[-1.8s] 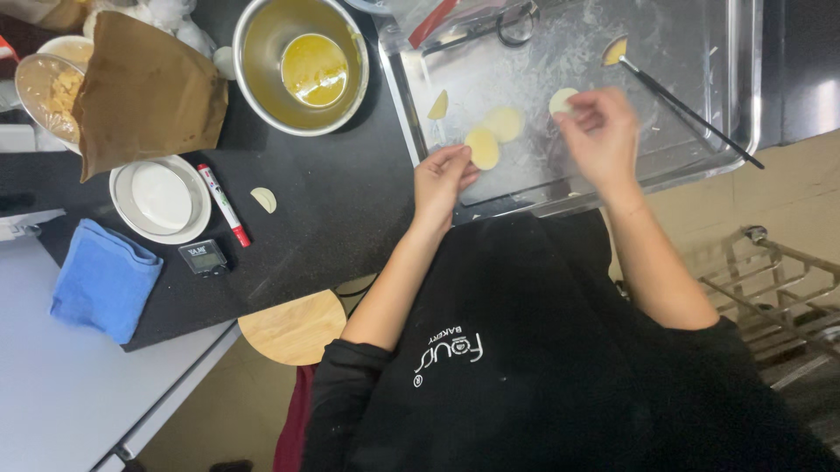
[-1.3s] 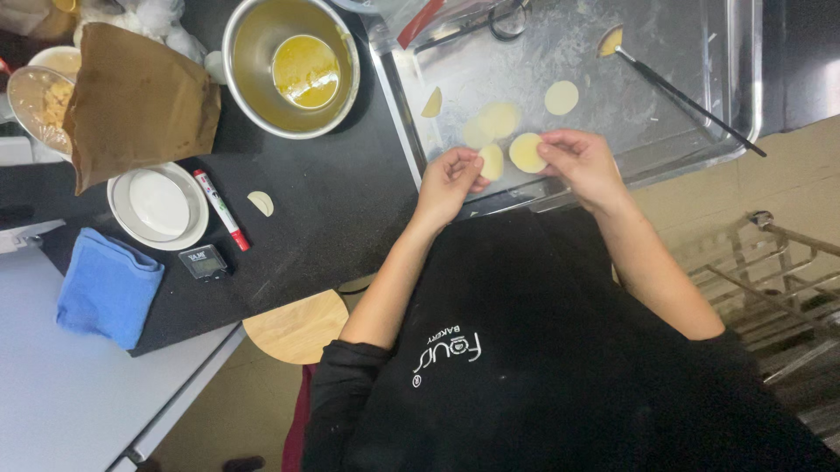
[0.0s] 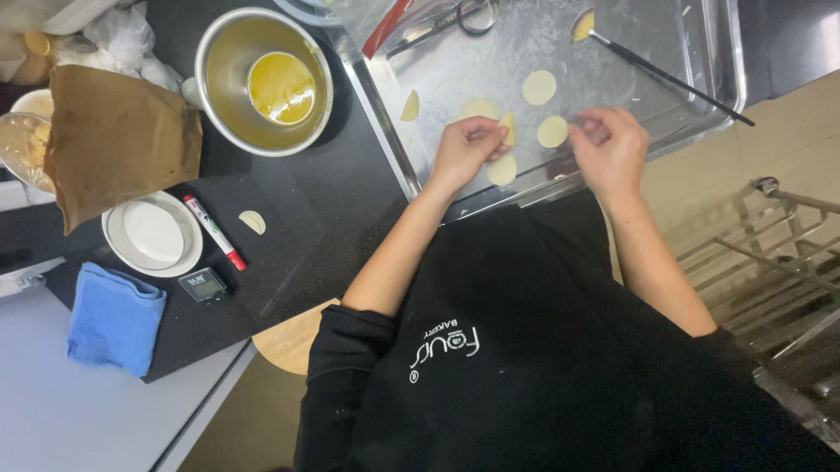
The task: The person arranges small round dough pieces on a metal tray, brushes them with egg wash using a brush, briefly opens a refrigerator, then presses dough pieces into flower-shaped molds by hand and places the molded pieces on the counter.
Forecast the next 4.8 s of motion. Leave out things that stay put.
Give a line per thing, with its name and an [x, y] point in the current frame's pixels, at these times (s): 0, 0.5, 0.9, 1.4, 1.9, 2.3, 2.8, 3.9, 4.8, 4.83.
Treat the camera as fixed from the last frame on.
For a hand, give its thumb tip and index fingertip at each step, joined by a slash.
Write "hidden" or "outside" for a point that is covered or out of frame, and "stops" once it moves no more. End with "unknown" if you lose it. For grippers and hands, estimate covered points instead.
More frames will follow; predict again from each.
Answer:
round dough piece: hidden [533, 121] [531, 55] [530, 44] stops
round dough piece: hidden hidden [508, 70] [493, 56] stops
round dough piece: hidden hidden hidden hidden [473, 110] [455, 65] stops
round dough piece: hidden hidden hidden hidden hidden [487, 121] [489, 117] [467, 135] [511, 125] [513, 125]
left hand: [505, 131]/[508, 132] [529, 128]/[532, 128] [503, 68]/[502, 70] [472, 116]/[457, 104] [462, 115]/[448, 105] [435, 100]/[424, 78] [477, 129]/[467, 120] [460, 127]/[463, 133] [457, 103]/[453, 86] [466, 110]/[460, 92]
right hand: [568, 131]/[577, 118] [535, 132]/[535, 117] [540, 54]/[538, 45] [503, 97]/[505, 77] [489, 117]/[493, 106] [500, 115]/[498, 108] [504, 111]/[503, 107] [482, 133]/[479, 127] [523, 123]/[524, 113] [525, 122]/[526, 111]

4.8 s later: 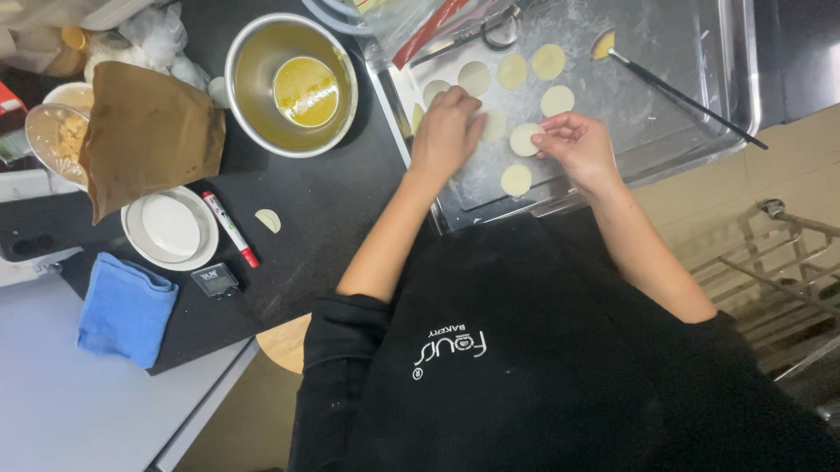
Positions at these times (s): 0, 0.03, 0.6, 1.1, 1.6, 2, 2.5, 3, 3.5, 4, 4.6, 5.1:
black-handled fan brush: [680, 93] [680, 93] [680, 93] [680, 93] [680, 93] [680, 93] [680, 93] [680, 93] [680, 93] [703, 113] [652, 159] [619, 162]
round dough piece: [516, 180] [516, 180] [516, 180] [516, 180] [516, 180] [518, 179] [515, 161] [515, 169] [532, 166] stops
round dough piece: [526, 139] [528, 138] [516, 120] [526, 111] [523, 113] stops
left hand: [475, 115]/[473, 98] [483, 123]/[479, 105] [482, 125]/[476, 122] [512, 140]/[518, 119] [522, 157]/[532, 109] [490, 176]/[503, 154] [514, 172]/[507, 156] [515, 184]/[516, 166] [492, 168]/[486, 158] [482, 118]/[477, 111] [470, 146]/[470, 136] [472, 145]/[473, 136]
right hand: [537, 137]/[539, 128] [539, 136]/[541, 126] [522, 120]/[526, 109] [537, 123]/[539, 107] [548, 149]/[550, 138] [519, 188]/[523, 168] [516, 170]/[521, 161] [522, 175]/[520, 172] [614, 126]/[623, 115] [720, 73]/[725, 51] [586, 131]/[583, 127] [570, 138]/[569, 136]

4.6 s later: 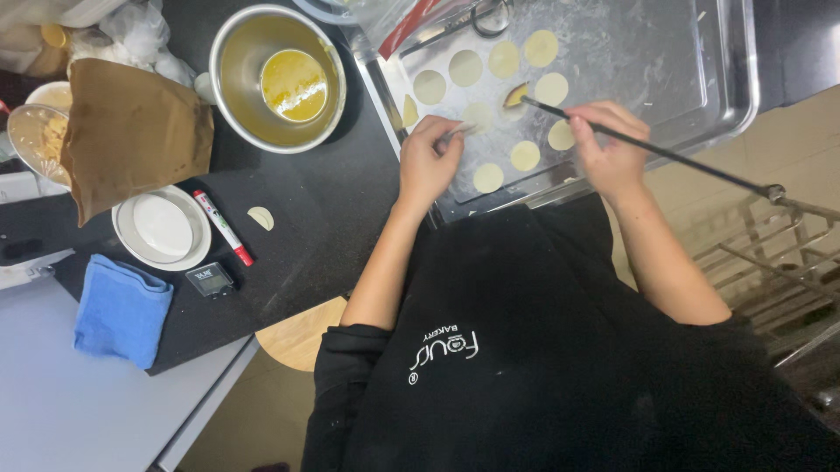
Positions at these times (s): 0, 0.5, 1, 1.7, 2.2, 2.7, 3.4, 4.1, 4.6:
black-handled fan brush: [643, 144] [611, 149] [642, 145] [345, 114] [469, 138] [596, 175] [688, 171] [683, 167] [665, 141]
left hand: [460, 136]/[460, 126] [462, 135]/[463, 126] [468, 136]/[466, 128] [436, 176]/[435, 167] [415, 174]/[415, 166] [433, 143]/[428, 140] [506, 99]/[501, 98] [508, 112]/[503, 89] [526, 156]/[518, 95]
right hand: [576, 118]/[573, 114] [560, 126]/[559, 123] [574, 124]/[575, 120] [335, 113]/[327, 103] [445, 126]/[435, 113] [562, 149]/[562, 144] [648, 135]/[646, 134] [645, 133]/[642, 133] [648, 118]/[647, 113]

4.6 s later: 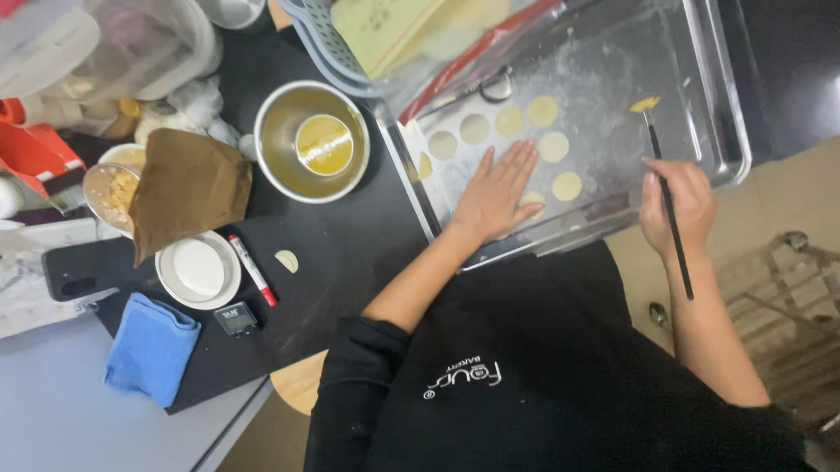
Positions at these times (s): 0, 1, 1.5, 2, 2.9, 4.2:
black-handled fan brush: [667, 197] [638, 113] stops
clear zip bag with red seal: [459, 52] [437, 8] outside outside outside [371, 172]
left hand: [538, 207]/[528, 152] outside outside outside outside [428, 229]/[448, 203]
right hand: [652, 174]/[651, 169] [456, 4]/outside unknown

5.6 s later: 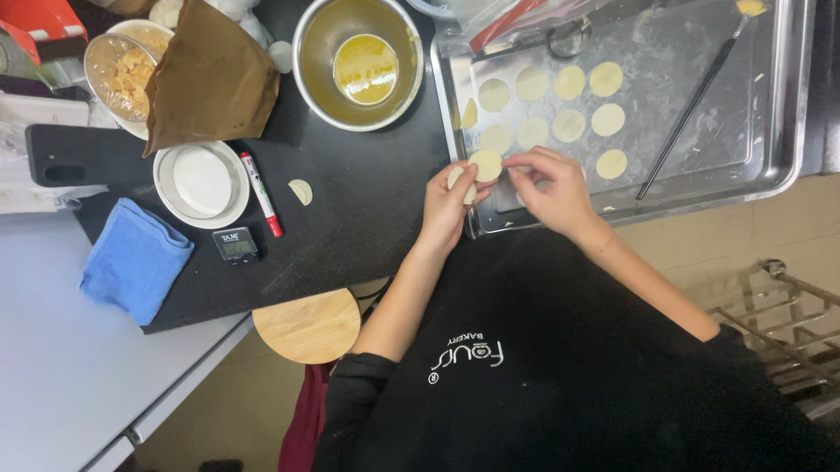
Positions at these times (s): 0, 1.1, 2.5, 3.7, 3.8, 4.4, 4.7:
round dough piece: [484, 165] [509, 176] [523, 189] [504, 180] [507, 183] [516, 185] [517, 185]
small stack of dough rounds: [461, 185] [478, 203] [486, 211] [475, 201] [480, 205] [489, 210] [492, 210]
left hand: [472, 167]/[480, 166] [505, 193]/[506, 186] [517, 206]/[513, 198] [502, 194]/[505, 190] [508, 196]/[511, 189] [517, 202]/[520, 192] [519, 202]/[519, 194]
right hand: [510, 174]/[506, 161] [520, 192]/[523, 180] [537, 196]/[536, 188] [518, 196]/[516, 181] [524, 197]/[522, 181] [537, 198]/[537, 188] [538, 197]/[535, 188]

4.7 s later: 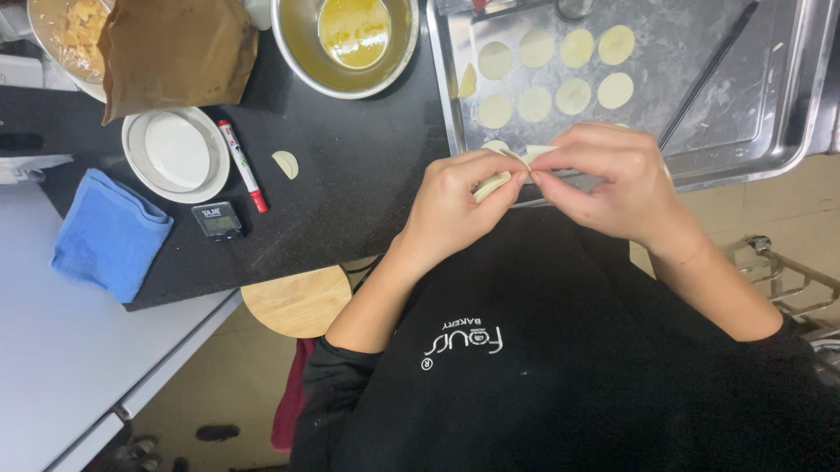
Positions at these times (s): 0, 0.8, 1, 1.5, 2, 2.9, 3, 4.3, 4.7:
round dough piece: [518, 160] [519, 155] [518, 155] [518, 148] [517, 149] [550, 138] [556, 139] [643, 155] [659, 166]
small stack of dough rounds: [491, 186] [495, 184] [495, 182] [497, 180] [494, 173] [507, 145] [503, 125] [608, 195] [585, 183]
left hand: [520, 178]/[521, 170] [522, 179]/[520, 166] [521, 176]/[519, 165] [523, 173]/[522, 159] [520, 167]/[518, 156] [534, 137]/[530, 143] [536, 119]/[532, 126] [646, 178]/[649, 155] [636, 180]/[636, 167]
right hand: [540, 174]/[538, 163] [542, 172]/[537, 161] [541, 172]/[535, 159] [541, 166]/[536, 153] [537, 160]/[534, 150] [573, 134]/[572, 134] [596, 118]/[593, 118] [662, 177]/[659, 167] [699, 166]/[676, 149]

